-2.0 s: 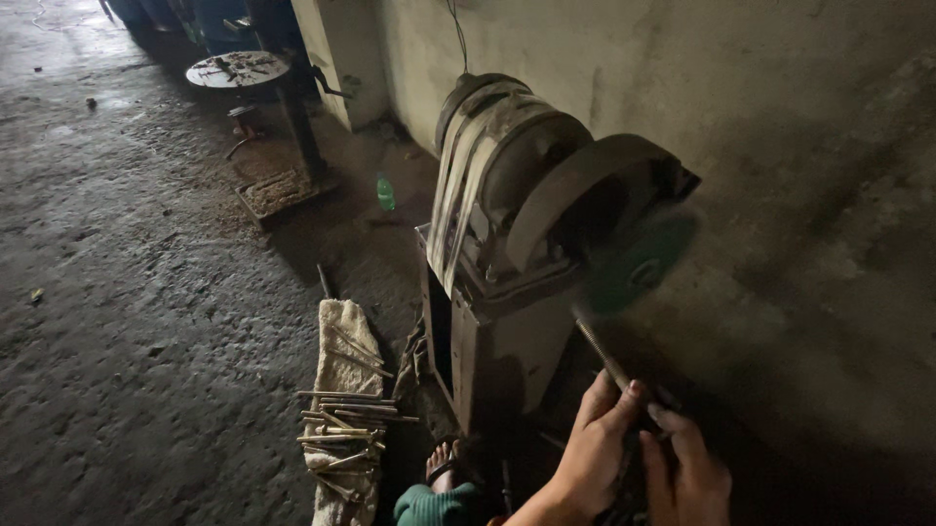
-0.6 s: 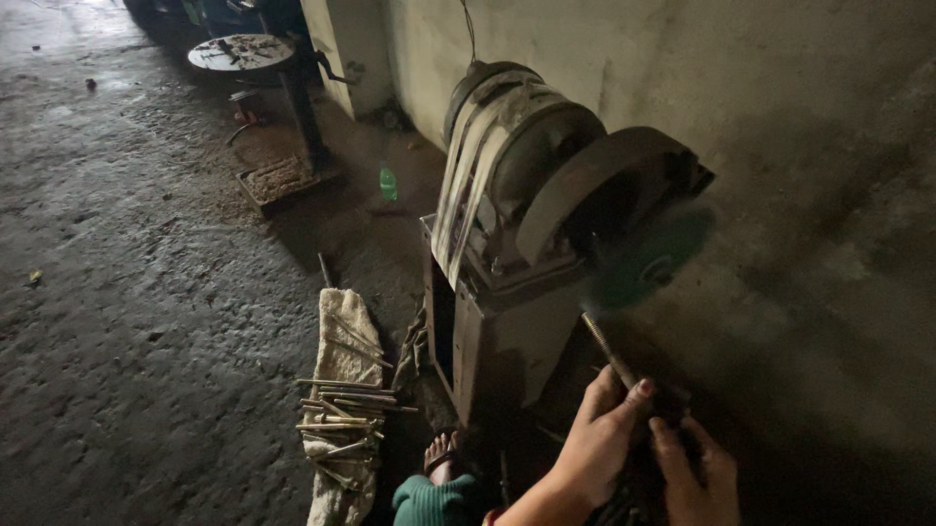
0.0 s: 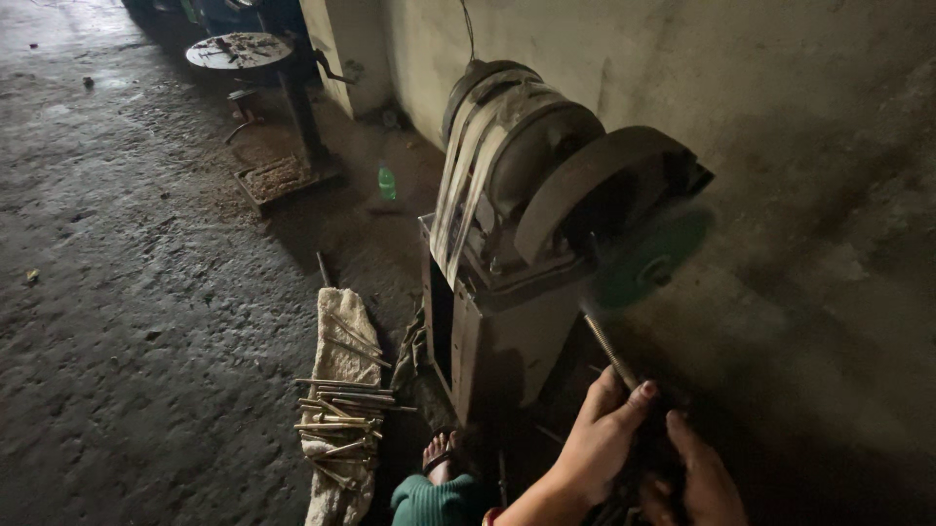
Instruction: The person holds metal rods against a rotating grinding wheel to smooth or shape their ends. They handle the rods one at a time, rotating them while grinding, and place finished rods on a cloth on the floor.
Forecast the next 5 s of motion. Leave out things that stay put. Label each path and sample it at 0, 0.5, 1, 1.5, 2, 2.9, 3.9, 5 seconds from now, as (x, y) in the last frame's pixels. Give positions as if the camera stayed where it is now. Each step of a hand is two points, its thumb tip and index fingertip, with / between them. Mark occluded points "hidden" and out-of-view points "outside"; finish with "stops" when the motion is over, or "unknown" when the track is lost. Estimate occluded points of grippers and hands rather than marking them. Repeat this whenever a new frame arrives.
metal rod with a threaded end: (623, 370) (610, 365) (618, 367) (624, 372) (578, 376) (557, 361) (560, 365) (562, 345)
left hand: (648, 381)/(660, 366) (637, 386)/(639, 382) (645, 380)/(648, 376) (646, 385)/(649, 380) (590, 375)/(599, 386) (578, 357)/(570, 354) (580, 360)/(576, 369) (568, 356)/(565, 368)
right hand: (659, 462)/(664, 416) (641, 444)/(667, 402) (662, 444)/(666, 417) (685, 431)/(655, 422) (572, 439)/(564, 422) (531, 416)/(511, 393) (527, 419)/(516, 408) unknown

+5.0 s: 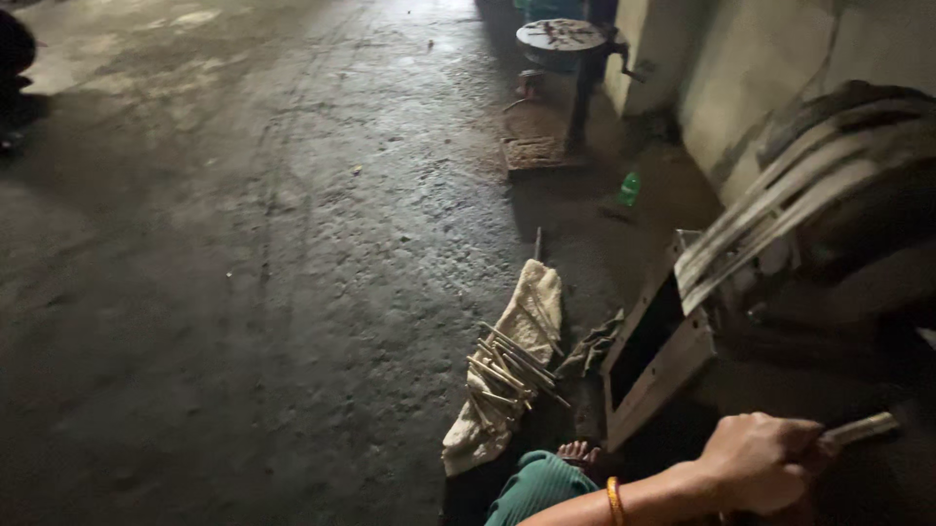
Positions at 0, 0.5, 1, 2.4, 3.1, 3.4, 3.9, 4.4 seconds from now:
metal rod with a threaded end: (831, 437) (822, 440) hidden (933, 503) (921, 479) (928, 486) stops
left hand: (837, 452)/(819, 464) (798, 469)/(815, 437) (860, 508)/(879, 467) outside outside outside outside outside

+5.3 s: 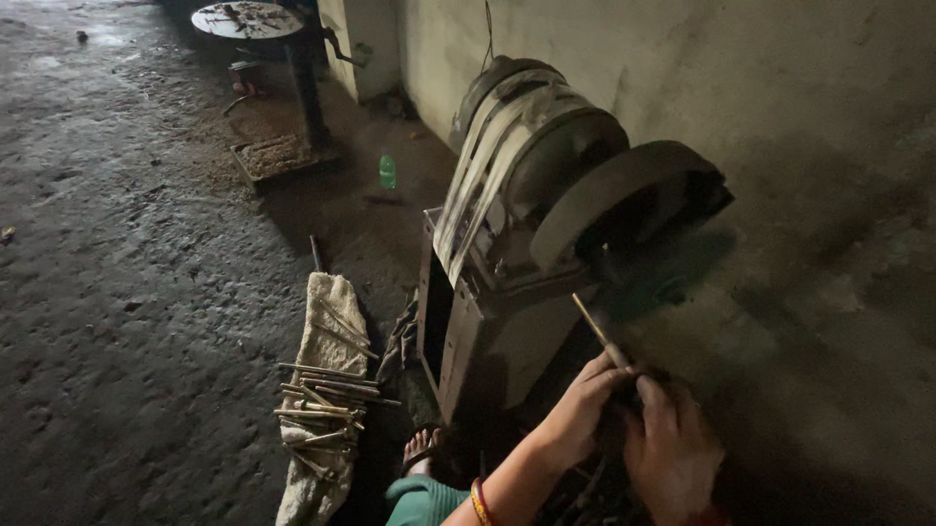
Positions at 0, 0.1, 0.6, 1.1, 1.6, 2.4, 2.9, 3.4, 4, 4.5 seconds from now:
metal rod with a threaded end: (613, 351) (611, 350) (615, 358) (618, 357) (616, 358) (614, 353) (610, 348) (610, 349) (626, 365) (624, 365)
left hand: (627, 370)/(645, 356) (626, 367)/(642, 355) (627, 372)/(645, 367) (632, 366)/(656, 363) (631, 373)/(653, 369) (625, 373)/(641, 367) (620, 365)/(642, 358) (621, 368)/(639, 367) (632, 383)/(653, 385) (642, 390)/(650, 387)
right hand: (629, 409)/(645, 378) (627, 408)/(642, 377) (629, 416)/(648, 390) (636, 403)/(657, 385) (630, 413)/(651, 393) (631, 415)/(642, 387) (628, 403)/(634, 380) (633, 412)/(626, 389) (652, 440)/(631, 410) (653, 438)/(637, 418)

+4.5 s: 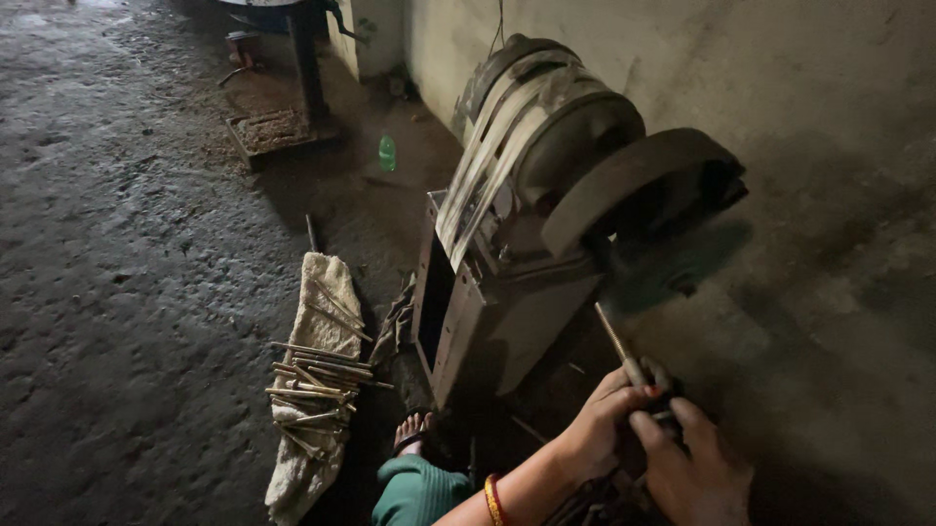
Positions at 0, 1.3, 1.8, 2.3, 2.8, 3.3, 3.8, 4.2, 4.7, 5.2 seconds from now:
metal rod with a threaded end: (630, 364) (641, 373) (641, 374) (635, 366) (621, 350) (624, 351) (622, 351) (624, 353) (614, 383) (605, 411)
left hand: (649, 390)/(658, 387) (660, 392)/(675, 394) (661, 393)/(671, 395) (654, 378)/(671, 378) (638, 363)/(652, 365) (637, 371)/(657, 371) (636, 371)/(652, 375) (632, 373)/(654, 379) (648, 402)/(671, 399) (599, 441)/(591, 427)
right hand: (655, 438)/(641, 418) (657, 435)/(662, 420) (652, 431)/(665, 421) (648, 417)/(660, 407) (639, 407)/(641, 391) (646, 427)/(633, 404) (643, 424)/(628, 406) (644, 425)/(629, 406) (653, 449)/(639, 435) (695, 422)/(695, 411)

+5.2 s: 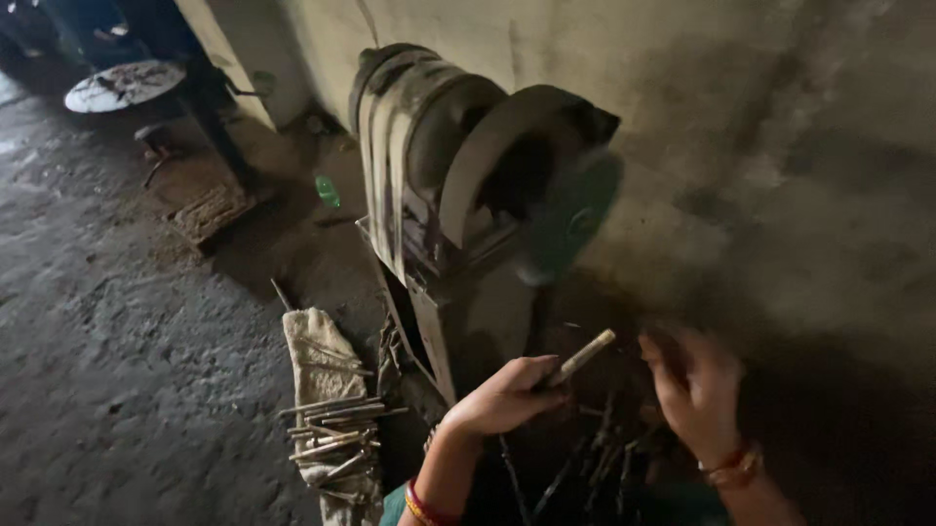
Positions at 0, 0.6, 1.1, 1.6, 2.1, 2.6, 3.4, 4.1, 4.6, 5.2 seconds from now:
metal rod with a threaded end: (563, 371) (555, 369) (530, 308) (520, 293) stops
left hand: (565, 401)/(556, 391) (516, 397)/(518, 344) (473, 292)/(474, 274) (473, 264)/(477, 255) (476, 260)/(484, 256) (473, 263)/(478, 246) (471, 267)/(477, 248) (471, 262)/(486, 248) (471, 266)/(478, 244) (471, 261)/(481, 237)
right hand: (644, 351)/(643, 339) (624, 349)/(613, 340) (590, 338)/(587, 318) (571, 332)/(579, 319) (575, 332)/(584, 324) (569, 336)/(575, 322) (564, 332)/(585, 318) stops

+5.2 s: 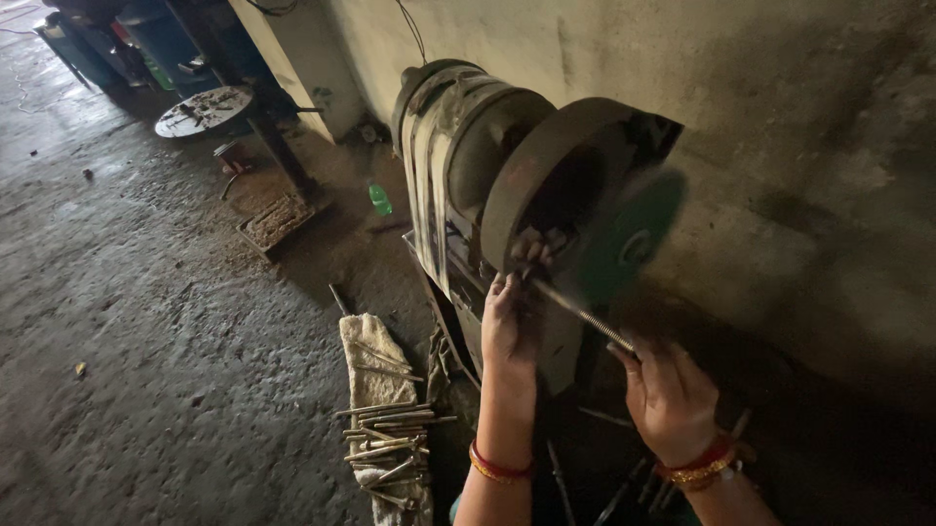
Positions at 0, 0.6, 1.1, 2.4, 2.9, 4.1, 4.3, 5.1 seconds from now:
left hand: (511, 271)/(523, 246) (513, 272)/(526, 248) (515, 269)/(531, 251) (508, 271)/(518, 249) (498, 273)/(506, 244) (495, 270)/(505, 249) (502, 277)/(507, 254) (489, 270)/(495, 249)
right hand: (615, 349)/(632, 331) (615, 349)/(633, 333) (621, 346)/(642, 332) (609, 346)/(627, 343) (606, 348)/(625, 334) (604, 341)/(630, 333) (606, 334)/(632, 328) (595, 340)/(626, 342)

